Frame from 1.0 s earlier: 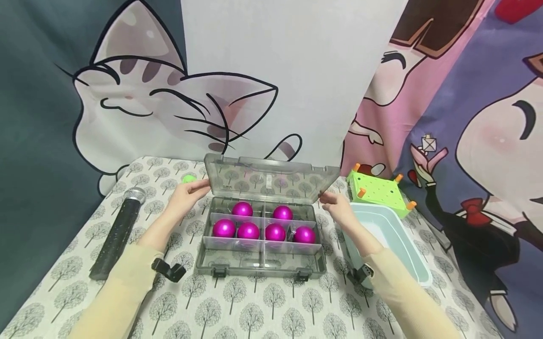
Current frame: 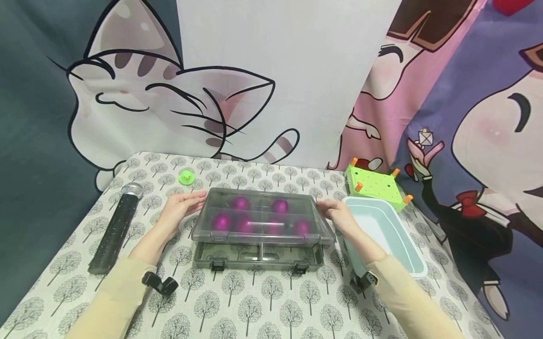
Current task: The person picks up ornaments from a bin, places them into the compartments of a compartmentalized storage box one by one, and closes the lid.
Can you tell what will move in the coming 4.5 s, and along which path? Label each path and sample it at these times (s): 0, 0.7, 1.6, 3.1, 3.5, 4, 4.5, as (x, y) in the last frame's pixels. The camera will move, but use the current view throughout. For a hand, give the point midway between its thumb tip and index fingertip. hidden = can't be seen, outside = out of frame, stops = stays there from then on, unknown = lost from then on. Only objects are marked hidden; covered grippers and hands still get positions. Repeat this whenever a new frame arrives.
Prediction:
left hand: (200, 196) (201, 201) (224, 193) (294, 267) stops
right hand: (321, 210) (319, 214) (312, 220) (304, 262) stops

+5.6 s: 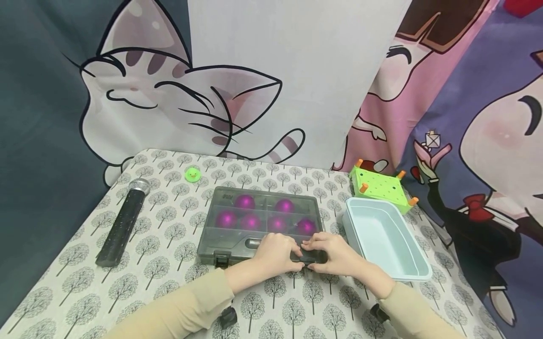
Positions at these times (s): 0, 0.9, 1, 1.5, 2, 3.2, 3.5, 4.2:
left hand: (302, 263) (290, 255) (282, 251) (229, 241) (215, 249) stops
right hand: (306, 259) (290, 253) (283, 251) (234, 256) (224, 254) stops

